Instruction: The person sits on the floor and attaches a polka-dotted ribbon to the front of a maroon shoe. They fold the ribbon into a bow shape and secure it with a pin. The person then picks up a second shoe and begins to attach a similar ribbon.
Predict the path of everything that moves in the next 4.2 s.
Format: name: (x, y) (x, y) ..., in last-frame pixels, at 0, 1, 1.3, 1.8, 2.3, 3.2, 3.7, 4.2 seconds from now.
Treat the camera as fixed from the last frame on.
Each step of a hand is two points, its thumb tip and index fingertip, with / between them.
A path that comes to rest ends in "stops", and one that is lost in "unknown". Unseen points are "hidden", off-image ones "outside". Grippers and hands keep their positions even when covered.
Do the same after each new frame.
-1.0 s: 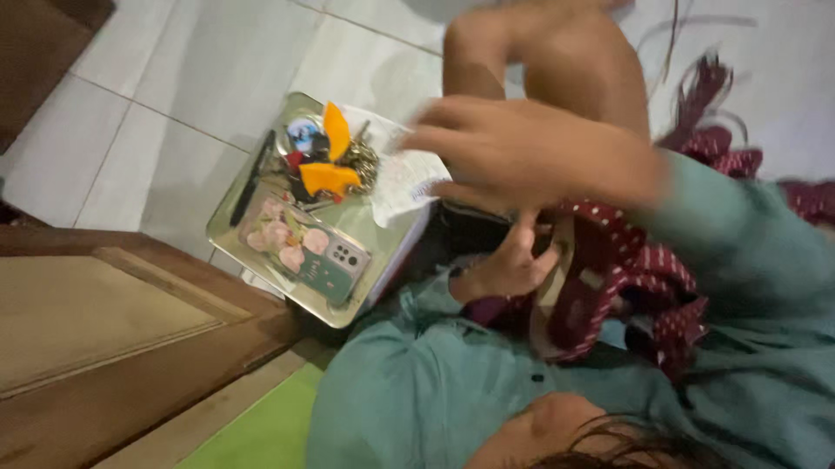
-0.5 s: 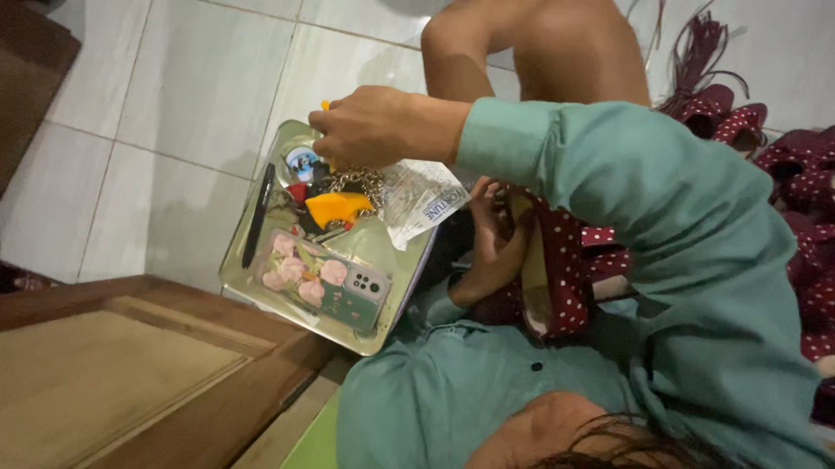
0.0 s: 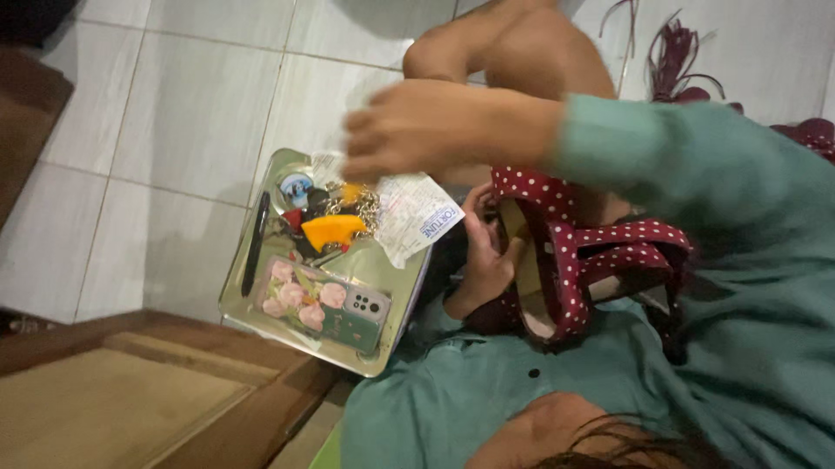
orange fruit slice: (397, 186) (783, 392) (796, 390) hidden hidden hidden hidden hidden
maroon polka-dot shoe: (541, 254) (599, 227) (595, 226) (594, 224) (594, 206) (615, 198) (636, 203) (642, 199)
left hand: (524, 231)/(488, 184) (576, 227)/(560, 170) (577, 224)/(557, 170) (577, 224)/(561, 169) (574, 205)/(556, 151) (592, 193)/(577, 141) (610, 194)/(597, 144) (615, 192)/(605, 142)
right hand: (389, 172)/(368, 168) (738, 393)/(737, 400) (761, 383)/(763, 380) (797, 418)/(772, 412) (648, 197)/(634, 181) (689, 98)/(692, 88) (701, 82)/(711, 68) (738, 68)/(742, 61)

